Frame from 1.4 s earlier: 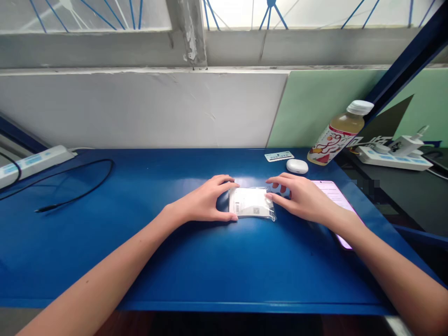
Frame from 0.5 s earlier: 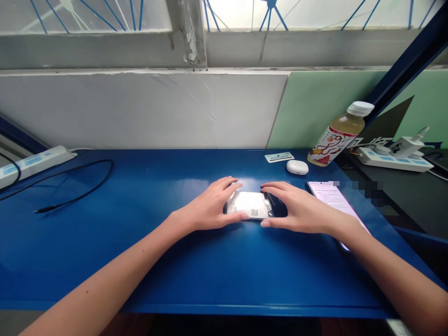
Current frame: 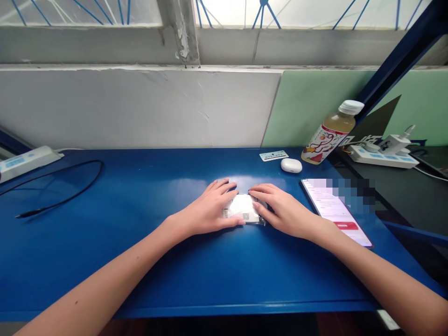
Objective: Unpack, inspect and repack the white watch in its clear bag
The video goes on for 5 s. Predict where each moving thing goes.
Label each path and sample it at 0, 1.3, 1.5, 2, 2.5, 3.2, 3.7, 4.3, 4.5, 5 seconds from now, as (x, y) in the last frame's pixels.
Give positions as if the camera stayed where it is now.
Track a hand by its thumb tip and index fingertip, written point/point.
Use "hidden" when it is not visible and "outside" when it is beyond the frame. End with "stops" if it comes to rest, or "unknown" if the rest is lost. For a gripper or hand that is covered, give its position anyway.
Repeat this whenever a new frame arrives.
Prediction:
clear plastic bag with white label: (244, 209) (244, 209) (244, 206) (244, 204) (243, 199) (243, 201) (239, 191) (244, 201) (256, 204) (256, 204)
white wristwatch: hidden hidden hidden hidden (260, 198) (267, 204) (277, 178) (291, 162) (276, 175) (257, 162)
left hand: (244, 225)/(242, 198) (242, 224)/(243, 196) (240, 220)/(242, 195) (244, 220)/(243, 194) (243, 215)/(239, 189) (244, 217)/(242, 194) (238, 206)/(235, 184) (244, 216)/(239, 177) (241, 199)/(239, 167) (247, 193)/(256, 200)
right hand: (255, 204)/(248, 200) (261, 202)/(247, 195) (263, 204)/(257, 206) (262, 214)/(253, 199) (269, 203)/(264, 198) (262, 211)/(258, 204) (284, 183)/(274, 175) (300, 164)/(290, 158) (281, 180)/(276, 172) (235, 165)/(247, 177)

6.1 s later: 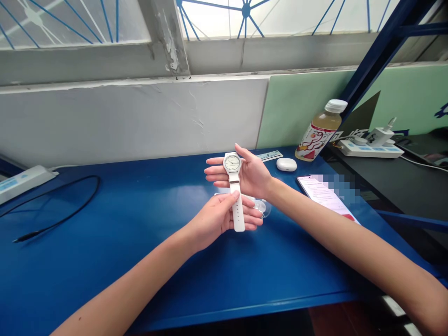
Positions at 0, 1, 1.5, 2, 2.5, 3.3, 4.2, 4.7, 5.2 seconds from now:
clear plastic bag with white label: (255, 205) (255, 205) (255, 205) (255, 205) (255, 205) (255, 205) (255, 205) (243, 207) (246, 200)
white wristwatch: (232, 169) (229, 167) (234, 166) (237, 155) (224, 172) (229, 173) (238, 186) (263, 187) (264, 190)
left hand: (242, 188)/(256, 206) (246, 188)/(254, 201) (246, 192)/(261, 201) (235, 179)/(247, 178) (243, 184)/(249, 196) (243, 186)/(250, 197) (232, 195)/(232, 177) (249, 220)/(247, 192) (243, 208)/(245, 191)
right hand: (232, 148)/(209, 163) (220, 150)/(208, 159) (220, 160)/(206, 152) (234, 129)/(227, 138) (213, 155)/(206, 171) (230, 137)/(205, 155) (246, 194)/(236, 172) (270, 185)/(263, 184) (264, 190)/(257, 187)

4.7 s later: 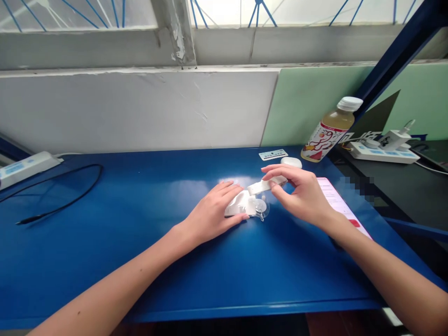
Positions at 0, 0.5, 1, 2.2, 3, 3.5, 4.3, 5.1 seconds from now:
white wristwatch: (265, 186) (265, 189) (260, 196) hidden hidden hidden hidden hidden
left hand: (248, 218)/(247, 190) (242, 206)/(245, 189) (244, 210)/(247, 193) (243, 211)/(247, 194) (245, 218)/(247, 194) stops
right hand: (272, 184)/(265, 182) (266, 189)/(258, 185) (260, 195)/(255, 190) (259, 198)/(251, 192) (271, 187)/(263, 181) (253, 209)/(249, 200) (256, 208)/(249, 206) (255, 209)/(247, 206)

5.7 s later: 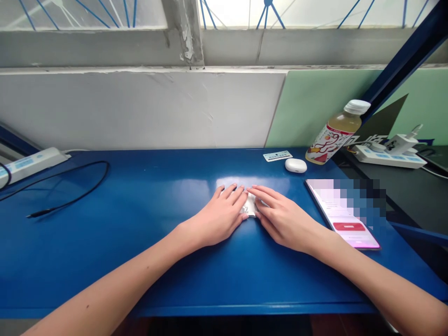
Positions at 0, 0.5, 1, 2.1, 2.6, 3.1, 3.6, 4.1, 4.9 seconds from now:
clear plastic bag with white label: (248, 204) (250, 205) (247, 206) (248, 203) (249, 203) (257, 199) (255, 207) (244, 208) (252, 203)
left hand: (247, 215)/(250, 195) (247, 215)/(250, 196) (248, 215)/(250, 198) (248, 216)/(248, 195) (247, 215)/(249, 193) (249, 212)/(258, 181) (255, 197)/(255, 186) (245, 197)/(245, 187) (231, 190)/(238, 195)
right hand: (260, 215)/(250, 214) (262, 209)/(251, 217) (258, 216)/(249, 219) (259, 204)/(257, 217) (263, 199)/(257, 203) (267, 196)/(257, 189) (268, 187)/(263, 182) (258, 211)/(252, 180) (265, 198)/(253, 184)

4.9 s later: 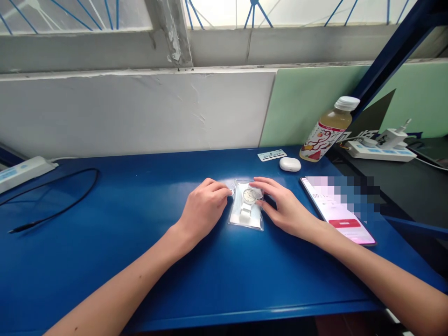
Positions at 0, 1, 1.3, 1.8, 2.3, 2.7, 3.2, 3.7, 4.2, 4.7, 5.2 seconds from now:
clear plastic bag with white label: (246, 205) (247, 207) (246, 208) (245, 211) (245, 210) (240, 206) (240, 203) (240, 202) (236, 206) (234, 204) (244, 208)
left hand: (225, 193)/(233, 198) (248, 226)/(244, 185) (245, 231)/(241, 187) (242, 236)/(241, 191) (243, 237)/(238, 190) (232, 215)/(236, 185) (234, 224)/(235, 189) (234, 222)/(230, 189) (233, 228)/(229, 196) (232, 214)/(236, 204) (236, 223)/(243, 192)
right hand: (260, 200)/(247, 186) (250, 230)/(243, 189) (254, 233)/(249, 184) (255, 232)/(251, 186) unknown

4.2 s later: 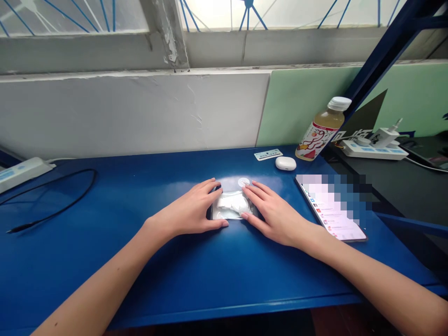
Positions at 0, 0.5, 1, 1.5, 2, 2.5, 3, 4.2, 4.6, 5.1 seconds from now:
white wristwatch: (237, 203) hidden hidden hidden hidden hidden hidden hidden hidden (252, 205)
left hand: (228, 226)/(225, 195) (227, 212)/(232, 202) (231, 221)/(238, 191) (231, 228)/(231, 195) (232, 225)/(230, 196) (230, 228)/(229, 197) (240, 223)/(237, 197) (232, 212)/(233, 194) stops
right hand: (243, 216)/(240, 189) (246, 209)/(237, 201) (251, 197)/(247, 192) (242, 221)/(237, 198) (245, 217)/(242, 193) (245, 211)/(241, 195) (257, 209)/(239, 197) (254, 202)/(244, 198) (249, 209)/(245, 204) (258, 206)/(258, 207)

